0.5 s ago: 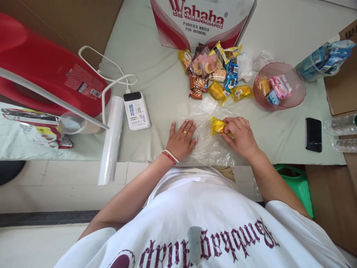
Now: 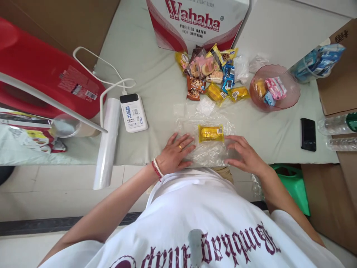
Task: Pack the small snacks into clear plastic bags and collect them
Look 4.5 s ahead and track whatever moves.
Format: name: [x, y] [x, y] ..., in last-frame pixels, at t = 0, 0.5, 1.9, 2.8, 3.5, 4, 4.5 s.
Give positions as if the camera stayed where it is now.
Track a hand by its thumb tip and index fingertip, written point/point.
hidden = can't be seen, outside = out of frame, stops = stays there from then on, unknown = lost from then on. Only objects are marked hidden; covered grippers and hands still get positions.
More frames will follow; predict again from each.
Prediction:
clear plastic sheet: [205, 138] [208, 130] [208, 129] [214, 132] [217, 128] [271, 101] [265, 84]
yellow snack packet: [211, 133] [211, 133] [209, 132] [211, 131] [215, 128] [269, 102] [265, 84]
left hand: [192, 161]/[196, 149] [182, 125]/[179, 135] [205, 138]/[208, 138] [208, 131]/[212, 131] [217, 134]/[210, 129] [193, 148]/[192, 134] [167, 152]/[169, 149]
right hand: [224, 161]/[224, 151] [234, 136]/[233, 139] [216, 140]/[210, 142] [212, 144]/[208, 143] [222, 133]/[217, 131] [273, 106]/[279, 98] [272, 68]/[270, 77]

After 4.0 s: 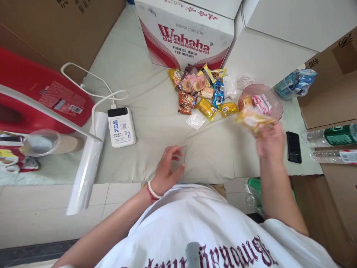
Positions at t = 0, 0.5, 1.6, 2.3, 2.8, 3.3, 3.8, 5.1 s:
clear plastic sheet: [255, 119] [250, 102] [256, 103] stops
yellow snack packet: [254, 119] [250, 102] [256, 103] stops
clear plastic sheet: [195, 120] [195, 120] [194, 145] [198, 143] [196, 144] [200, 145] [204, 132] [194, 152]
left hand: [183, 163]/[182, 149] [156, 169]/[158, 165] [197, 152]/[197, 154] [186, 149]/[184, 150] [191, 156]/[190, 153] [194, 152]/[190, 153] [169, 123]/[162, 118] [179, 156]/[178, 152]
right hand: [259, 123]/[264, 115] [256, 88]/[255, 95] [197, 152]/[197, 147] [211, 147]/[213, 145] [198, 149]/[199, 148] [208, 148]/[210, 147] [227, 150]/[227, 150] [209, 155]/[209, 155]

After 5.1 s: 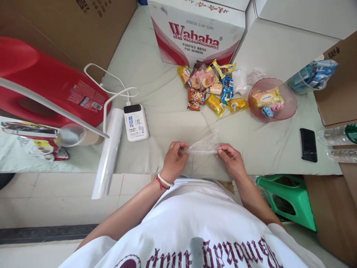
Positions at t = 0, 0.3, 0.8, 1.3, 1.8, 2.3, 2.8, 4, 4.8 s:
clear plastic sheet: [204, 147] [207, 145] [208, 128] [196, 148] [198, 148] [197, 148] [200, 137] stops
left hand: [189, 150]/[188, 147] [205, 140]/[204, 137] [205, 139]/[203, 144] [189, 146]/[184, 131] [187, 122]/[188, 127] [185, 126]/[182, 134] [208, 149]/[204, 149] [211, 148]/[209, 149] [210, 155]/[208, 152]
right hand: [218, 150]/[218, 151] [213, 155]/[212, 156] [212, 149]/[216, 135] [209, 139]/[211, 139] [214, 147]/[215, 148] [212, 131]/[213, 134] [213, 135]/[212, 134] [214, 137]/[216, 137] [214, 147]/[215, 146]

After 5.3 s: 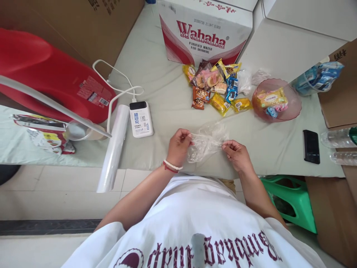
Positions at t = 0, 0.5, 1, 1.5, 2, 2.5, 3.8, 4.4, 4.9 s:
clear plastic sheet: [205, 143] [206, 140] [209, 138] [211, 134] [214, 125] [207, 125] [203, 133] [199, 139] [199, 142]
left hand: [194, 134]/[190, 136] [187, 136]/[183, 138] [196, 138]/[192, 123] [184, 114]/[185, 121] [195, 134]/[205, 124] [192, 130]/[193, 131] [182, 150]/[185, 154] [182, 161]/[179, 163] [179, 159]/[175, 166]
right hand: [222, 145]/[223, 145] [221, 147]/[222, 137] [219, 131]/[216, 130] [241, 120]/[237, 123] [235, 121]/[232, 118] [229, 128]/[226, 128] [225, 150]/[221, 152] [218, 163]/[213, 163] [217, 156]/[218, 154]

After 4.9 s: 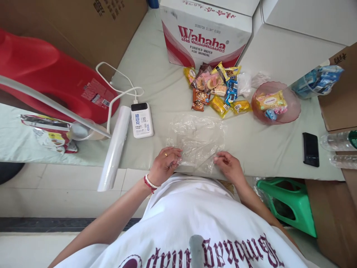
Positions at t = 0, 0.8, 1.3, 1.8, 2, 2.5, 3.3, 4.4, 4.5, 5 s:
left hand: [178, 160]/[174, 167] [192, 156]/[195, 147] [200, 161]/[203, 144] stops
right hand: [216, 157]/[217, 155] [221, 155]/[219, 153] [227, 161]/[226, 159] [219, 167]/[217, 162] [224, 162]/[226, 164] [228, 166]/[227, 166] [229, 165]/[230, 167] [217, 148]/[214, 138] [217, 145]/[216, 134] [216, 104]/[223, 103]

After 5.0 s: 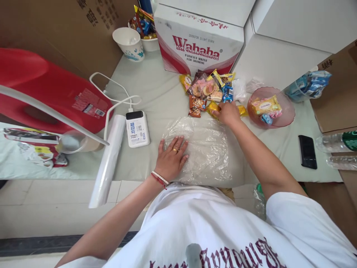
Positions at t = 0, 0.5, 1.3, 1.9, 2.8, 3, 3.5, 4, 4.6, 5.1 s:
clear plastic sheet: [202, 151] [202, 151] [195, 142] [192, 139] [199, 148] [202, 148] [196, 145] [243, 127] [275, 115] [275, 115]
yellow snack packet: [215, 110] [200, 141] [198, 148] [198, 148] [199, 148] [202, 148] [197, 146] [242, 127] [275, 115] [275, 115]
left hand: [186, 154]/[189, 142] [183, 153]/[184, 137] [169, 151]/[168, 158] [173, 142]/[160, 130] [189, 148]/[192, 148] [197, 146]/[203, 144] [198, 144]/[190, 136] [198, 163]/[196, 145] [169, 165]/[170, 160] [168, 165]/[170, 164]
right hand: [212, 109]/[219, 109] [201, 146]/[200, 138] [221, 147]/[220, 149] [196, 126]/[195, 118] [201, 160]/[192, 157] [209, 149]/[203, 142] [202, 145]/[198, 144] [248, 129]/[248, 121] [275, 93]/[278, 90] [237, 89]/[240, 93]

